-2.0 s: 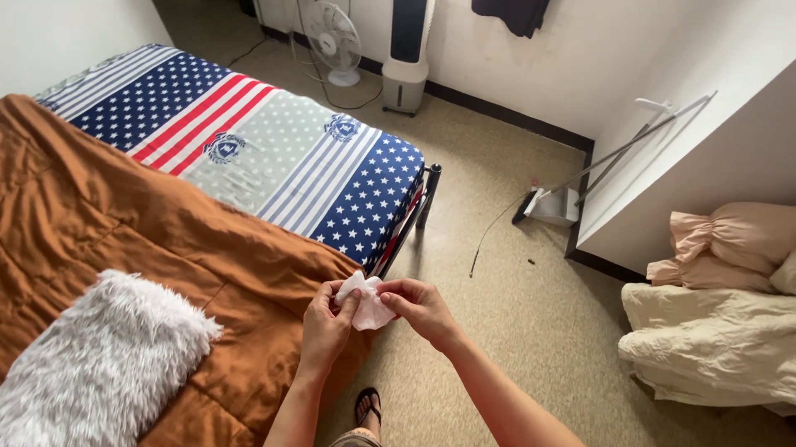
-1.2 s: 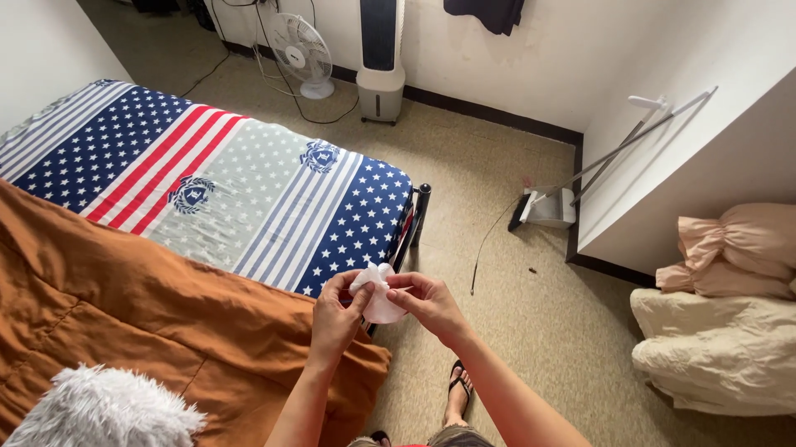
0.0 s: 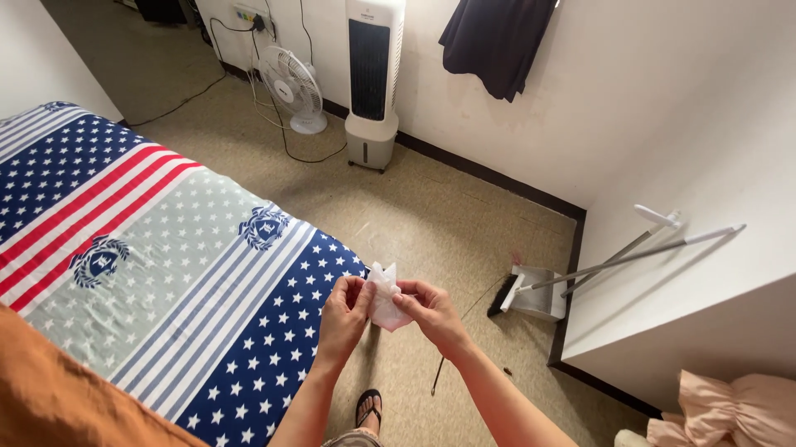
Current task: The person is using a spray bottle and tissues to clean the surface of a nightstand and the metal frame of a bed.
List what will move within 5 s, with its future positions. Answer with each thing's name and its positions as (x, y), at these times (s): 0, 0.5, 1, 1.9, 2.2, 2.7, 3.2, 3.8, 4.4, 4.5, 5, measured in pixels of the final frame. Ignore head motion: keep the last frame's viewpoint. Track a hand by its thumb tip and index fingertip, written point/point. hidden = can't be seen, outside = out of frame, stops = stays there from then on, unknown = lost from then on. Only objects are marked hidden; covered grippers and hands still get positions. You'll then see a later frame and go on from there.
crumpled white tissue: (387, 298) (384, 214) (423, 152) (425, 87) (400, 68) (363, 52) (348, 35) (321, 21) (262, 19) (253, 19) (216, 10)
left hand: (371, 283)/(369, 289) (372, 201)/(370, 206) (405, 144)/(404, 149) (403, 86)/(400, 89) (377, 70)/(373, 72) (344, 61)/(341, 62) (329, 45)/(323, 46) (305, 41)/(296, 43) (244, 35)/(239, 39) (236, 36)/(232, 40) (201, 28)/(198, 32)
right hand: (398, 297)/(392, 289) (389, 209)/(387, 200) (429, 146)/(423, 144) (430, 81)/(423, 84) (404, 62)/(398, 66) (366, 45)/(361, 50) (350, 28)/(345, 33) (322, 15)/(317, 21) (263, 12)/(259, 19) (253, 12)/(250, 19) (215, 3)/(212, 10)

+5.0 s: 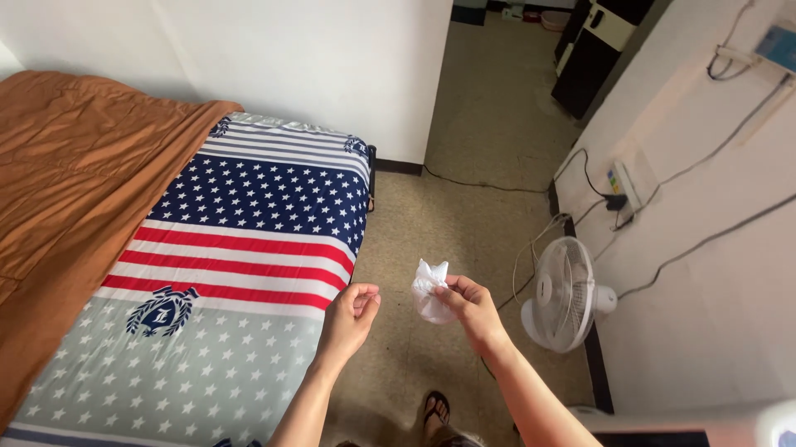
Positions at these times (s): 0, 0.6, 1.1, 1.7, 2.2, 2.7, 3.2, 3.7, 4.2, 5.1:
crumpled white tissue: (432, 292) (452, 201) (428, 149) (398, 107) (416, 74) (436, 52) (409, 33) (373, 9) outside outside
left hand: (378, 297)/(375, 290) (405, 210)/(400, 207) (382, 157)/(379, 155) (352, 103)/(352, 104) (373, 71)/(371, 71) (398, 52)/(396, 55) (377, 27)/(374, 29) (342, 2)/(336, 3) outside outside
right hand: (440, 288)/(432, 282) (460, 198)/(451, 196) (434, 144)/(428, 144) (403, 103)/(399, 105) (421, 69)/(417, 72) (441, 46)/(435, 48) (413, 27)/(409, 29) (377, 3)/(373, 8) outside outside

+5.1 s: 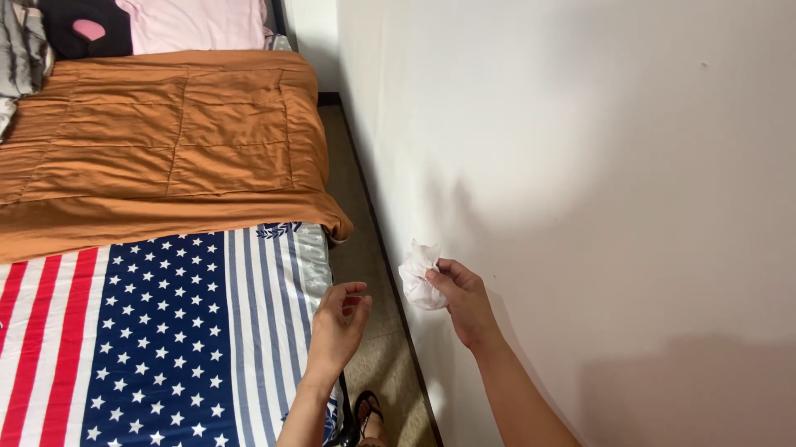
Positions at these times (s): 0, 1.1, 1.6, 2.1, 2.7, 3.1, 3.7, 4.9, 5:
crumpled white tissue: (420, 276) (328, 142) (295, 102) (275, 76) (257, 66) (249, 56) (239, 33) (215, 18) (214, 17)
left hand: (367, 298)/(362, 286) (276, 175)/(271, 173) (250, 147)/(245, 147) (239, 117)/(233, 119) (220, 102)/(216, 104) (211, 90)/(207, 93) (212, 61)/(207, 63) (190, 37)/(187, 40) (190, 36)/(186, 39)
right hand: (431, 274)/(426, 266) (332, 138)/(329, 139) (299, 96)/(296, 97) (278, 70)/(273, 70) (261, 60)/(256, 60) (252, 50)/(248, 51) (241, 27)/(236, 28) (217, 13)/(213, 15) (216, 11)/(212, 12)

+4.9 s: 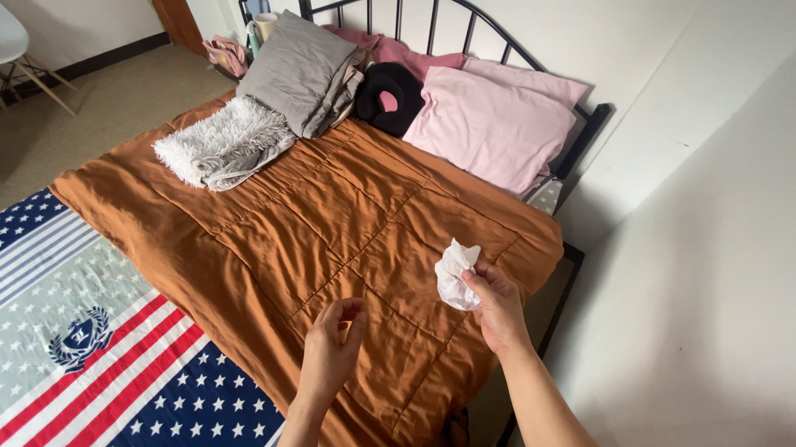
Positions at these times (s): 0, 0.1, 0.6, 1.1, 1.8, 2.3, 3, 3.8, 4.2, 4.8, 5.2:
crumpled white tissue: (456, 274) (460, 263) (475, 216) (483, 198) (484, 190) (507, 186) (512, 135) (506, 122) (509, 121) (512, 102) (512, 93)
left hand: (362, 312)/(361, 303) (371, 299)/(367, 290) (407, 262)/(401, 254) (429, 236)/(423, 232) (430, 225)/(425, 219) (447, 213)/(440, 207) (465, 162)/(458, 158) (465, 150)/(459, 147) (463, 147)/(457, 145) (482, 125)/(476, 123) (486, 115)/(479, 113)
right hand: (467, 272)/(459, 262) (472, 258)/(466, 248) (484, 212)/(477, 206) (492, 193)/(484, 187) (493, 185)/(486, 180) (516, 181)/(508, 177) (520, 130)/(514, 129) (512, 118)/(506, 117) (516, 117)/(511, 116) (517, 96)/(511, 96) (517, 90)/(511, 89)

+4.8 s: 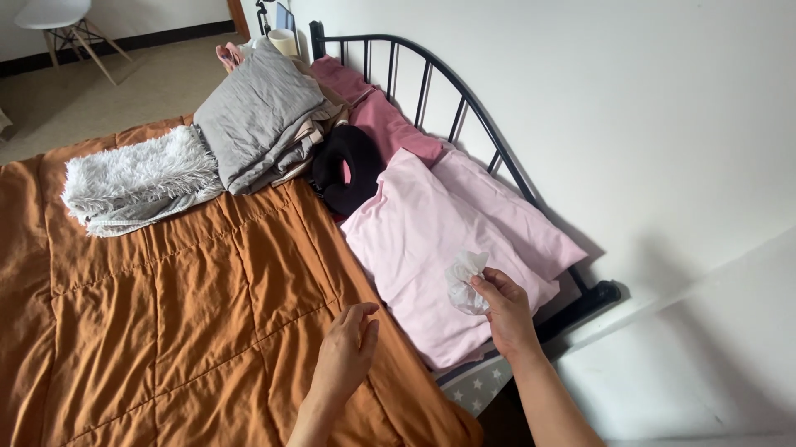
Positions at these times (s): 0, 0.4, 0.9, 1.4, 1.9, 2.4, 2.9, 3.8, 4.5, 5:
crumpled white tissue: (466, 282) (481, 262) (485, 249) (498, 249) (557, 255) (511, 190) (495, 194) (472, 171) (506, 207) (498, 193)
left hand: (375, 320)/(374, 307) (399, 299)/(394, 286) (415, 265)/(411, 250) (435, 257)/(432, 243) (470, 256)/(468, 242) (474, 234)/(473, 219) (474, 232)/(470, 213) (470, 241)/(465, 224) (466, 236)/(463, 215) (462, 230)/(457, 208)
right hand: (476, 279)/(471, 270) (488, 263)/(484, 254) (495, 250)/(489, 240) (506, 250)/(503, 241) (562, 255)/(560, 251) (516, 199)/(513, 193) (494, 214)/(492, 196) (476, 189)/(471, 175) (511, 227)/(504, 214) (501, 216)/(496, 196)

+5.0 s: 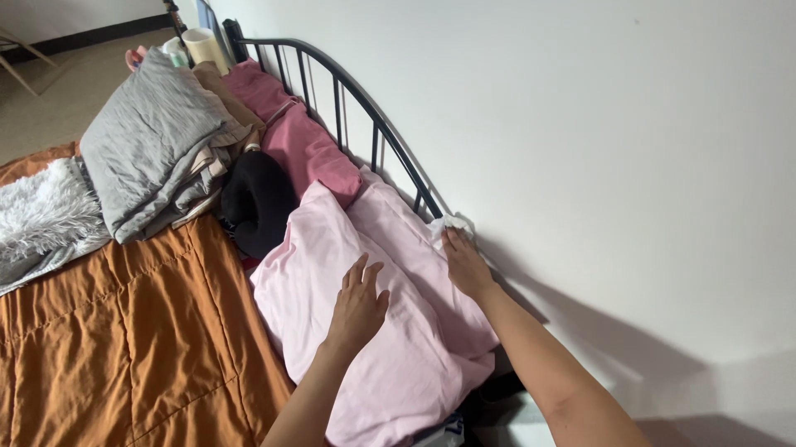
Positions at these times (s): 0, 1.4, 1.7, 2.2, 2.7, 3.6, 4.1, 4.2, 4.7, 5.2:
crumpled white tissue: (449, 227) (390, 112) (381, 116) (394, 145) (427, 188) (467, 224) (493, 240) (497, 247) (516, 279) (499, 236)
left hand: (387, 295)/(379, 264) (395, 268)/(384, 243) (396, 264)/(385, 239) (397, 269)/(388, 243) (409, 272)/(403, 245) (442, 263)/(441, 236) (447, 262)/(448, 235) (447, 262)/(449, 236) (449, 265)/(450, 240) (444, 260)/(442, 233)
right hand: (454, 259)/(446, 231) (393, 136)/(391, 111) (386, 137)/(382, 119) (397, 168)/(395, 149) (426, 214)/(424, 192) (454, 240)/(459, 232) (481, 250)/(481, 244) (484, 255)/(485, 252) (502, 284)/(502, 288) (503, 249)/(498, 243)

